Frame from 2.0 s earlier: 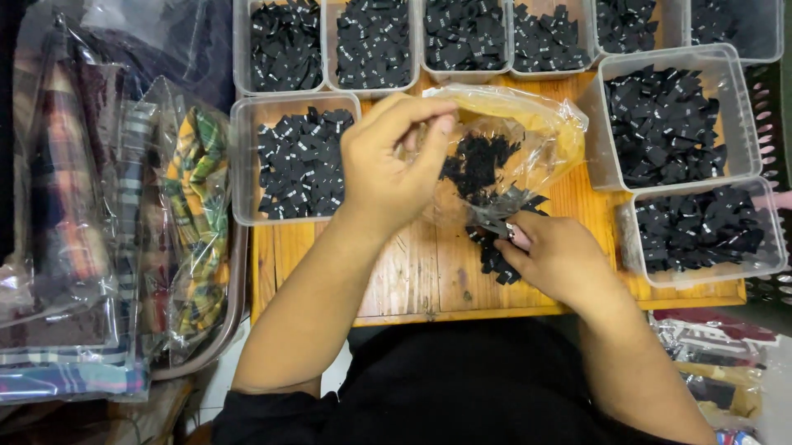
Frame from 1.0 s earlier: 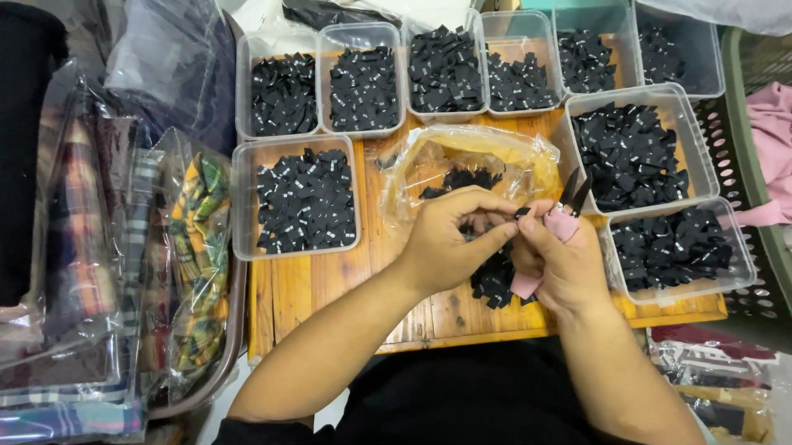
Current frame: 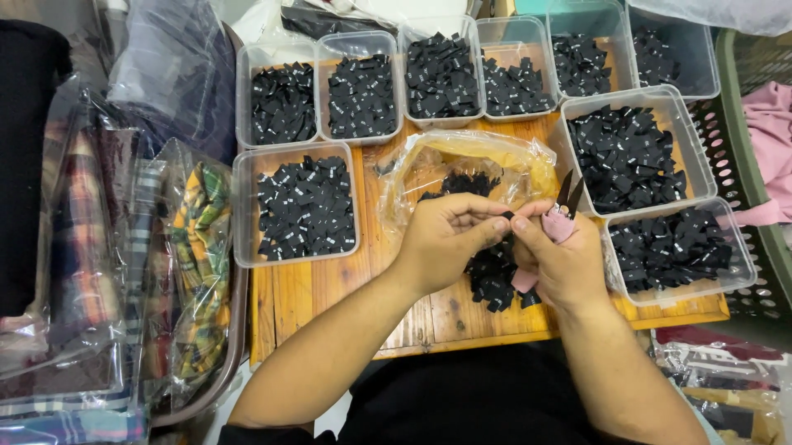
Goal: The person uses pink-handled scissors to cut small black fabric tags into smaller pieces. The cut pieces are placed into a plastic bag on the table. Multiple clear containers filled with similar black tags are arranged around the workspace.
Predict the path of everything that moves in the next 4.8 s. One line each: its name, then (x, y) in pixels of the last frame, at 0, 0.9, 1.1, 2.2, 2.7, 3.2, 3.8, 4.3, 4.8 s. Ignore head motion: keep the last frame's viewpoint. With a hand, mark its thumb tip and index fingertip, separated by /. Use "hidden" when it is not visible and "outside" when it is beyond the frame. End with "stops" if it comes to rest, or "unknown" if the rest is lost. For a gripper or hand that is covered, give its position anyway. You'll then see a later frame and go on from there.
pink-handled scissors: (561, 216) (510, 228) (509, 227) (502, 218) (516, 210) (515, 207) (528, 214) (533, 210) (536, 213)
small black fabric tag: (507, 216) (496, 214) (496, 214) (488, 203) (481, 202) (468, 195) (474, 197) (488, 206) (483, 210)
left hand: (505, 220)/(506, 206) (493, 211)/(497, 207) (493, 212)/(495, 209) (483, 206)/(487, 203) (466, 194)/(485, 189) (470, 198)/(473, 173) (479, 197)/(475, 176) (484, 203)/(479, 194) (494, 211)/(492, 193)
right hand: (513, 219)/(515, 216) (513, 233)/(506, 242) (513, 232)/(507, 241) (512, 218)/(508, 247) (528, 213)/(517, 243) (524, 210)/(507, 234) (492, 218)/(495, 209) (500, 213)/(496, 210) (503, 214)/(502, 210)

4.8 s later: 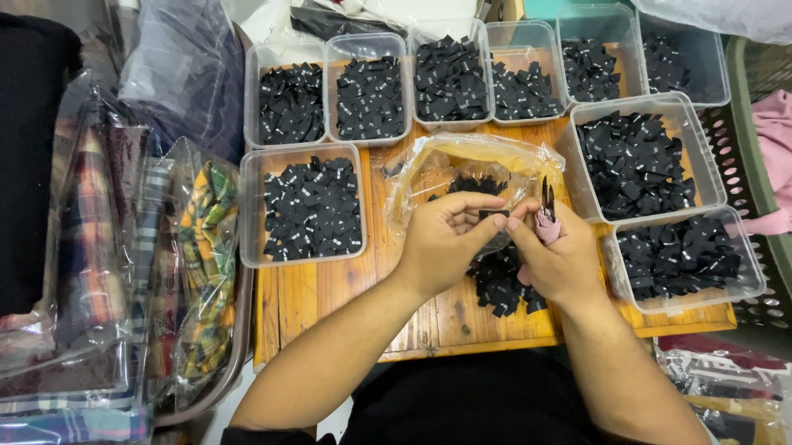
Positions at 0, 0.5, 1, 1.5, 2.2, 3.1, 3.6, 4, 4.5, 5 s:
pink-handled scissors: (547, 219) (519, 220) (548, 216) (571, 216) (579, 236) (598, 223) (599, 223) (584, 222) (574, 236) (566, 248)
small black fabric tag: (494, 215) (496, 204) (506, 217) (520, 211) hidden hidden hidden hidden hidden hidden
left hand: (506, 216)/(504, 198) (491, 204)/(494, 198) (506, 222)/(511, 196) (504, 211)/(507, 206) (513, 83)/(510, 87) (516, 275)/(526, 270) (509, 273)/(511, 272) (523, 264)/(526, 266) (513, 248)/(517, 231) (520, 240)/(520, 219)
right hand: (514, 219)/(512, 215) (529, 224)/(503, 242) (518, 222)/(520, 216) (540, 214)/(538, 194) (553, 234)/(557, 207) (580, 218)/(576, 199) (574, 222)/(567, 197) (567, 224)/(537, 223) (546, 234)/(530, 231) (521, 235)/(525, 226)

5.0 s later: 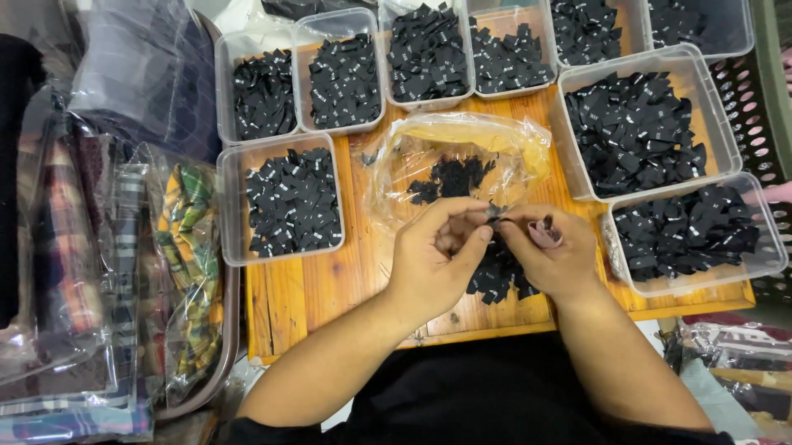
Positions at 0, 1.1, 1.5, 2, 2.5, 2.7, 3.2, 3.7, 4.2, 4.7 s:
pink-handled scissors: (546, 231) (553, 234) (540, 232) (507, 224) (489, 228) (487, 228) (482, 224) (478, 221) (478, 219) (504, 211)
small black fabric tag: (494, 222) (493, 227) (493, 225) (468, 207) (468, 212) (467, 212) (464, 210) stops
left hand: (488, 228)/(487, 205) (492, 231)/(497, 214) (489, 227)/(493, 216) (461, 209)/(467, 201) (463, 213)/(467, 208) (463, 215)/(468, 211) (460, 210)/(465, 209) (458, 209)/(463, 209) (459, 207)/(464, 210) (451, 201)/(466, 194)
right hand: (499, 219)/(502, 209) (504, 227)/(506, 223) (501, 224)/(499, 220) (513, 228)/(490, 250) (496, 227)/(483, 247) (492, 229)/(483, 248) (490, 225)/(485, 251) (485, 219)/(492, 251) (484, 215)/(496, 251) (515, 207)/(508, 248)

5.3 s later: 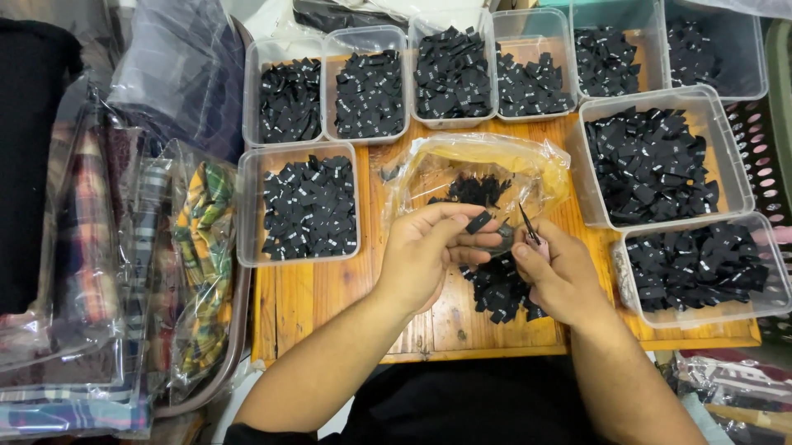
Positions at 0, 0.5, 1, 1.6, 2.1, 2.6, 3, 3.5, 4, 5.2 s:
pink-handled scissors: (535, 239) (544, 238) (550, 238) (531, 249) (547, 240) (545, 243) (510, 244) (500, 245) stops
small black fabric tag: (478, 221) (479, 219) (512, 211) (493, 247) (497, 238) (500, 238) (485, 227) stops
left hand: (463, 219)/(484, 212) (458, 219)/(483, 206) (495, 260)/(517, 218) (500, 254)/(511, 242) (494, 241)/(496, 224) (493, 239)/(496, 227) (480, 228)/(484, 223) (480, 230)/(484, 228) stops
right hand: (517, 242)/(515, 254) (513, 243)/(518, 245) (516, 245)/(516, 238) (501, 262)/(501, 252) (508, 248)/(509, 234) (505, 245)/(507, 239) (519, 249)/(498, 268) (512, 245)/(496, 269) (509, 243)/(494, 266) (507, 245)/(502, 268)

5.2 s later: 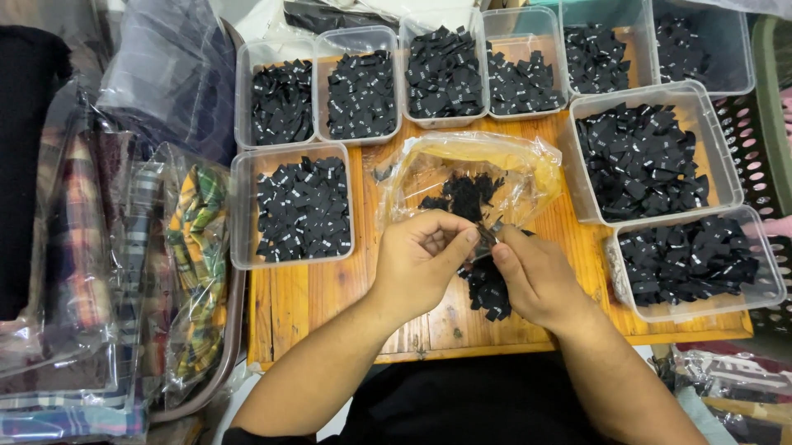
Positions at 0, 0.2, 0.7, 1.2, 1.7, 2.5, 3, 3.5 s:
pink-handled scissors: (491, 239) (490, 238) (491, 236) (493, 237) (492, 236) (514, 219) (513, 228) (506, 238)
small black fabric tag: (479, 229) (479, 229) (481, 229) (479, 226) (483, 228) (336, 211) hidden hidden
left hand: (472, 230)/(477, 228) (471, 233)/(477, 228) (473, 232)/(478, 229) (473, 225)/(478, 223) (479, 226)/(481, 226) (327, 221)/(337, 210) (306, 227)/(320, 219) (417, 248)/(416, 229)
right hand: (501, 244)/(497, 266) (500, 244)/(496, 265) (505, 238)/(501, 267) (507, 237)/(498, 270) (504, 233)/(496, 267) (514, 233)/(503, 234) (514, 238)/(502, 242) (488, 248)/(503, 231)

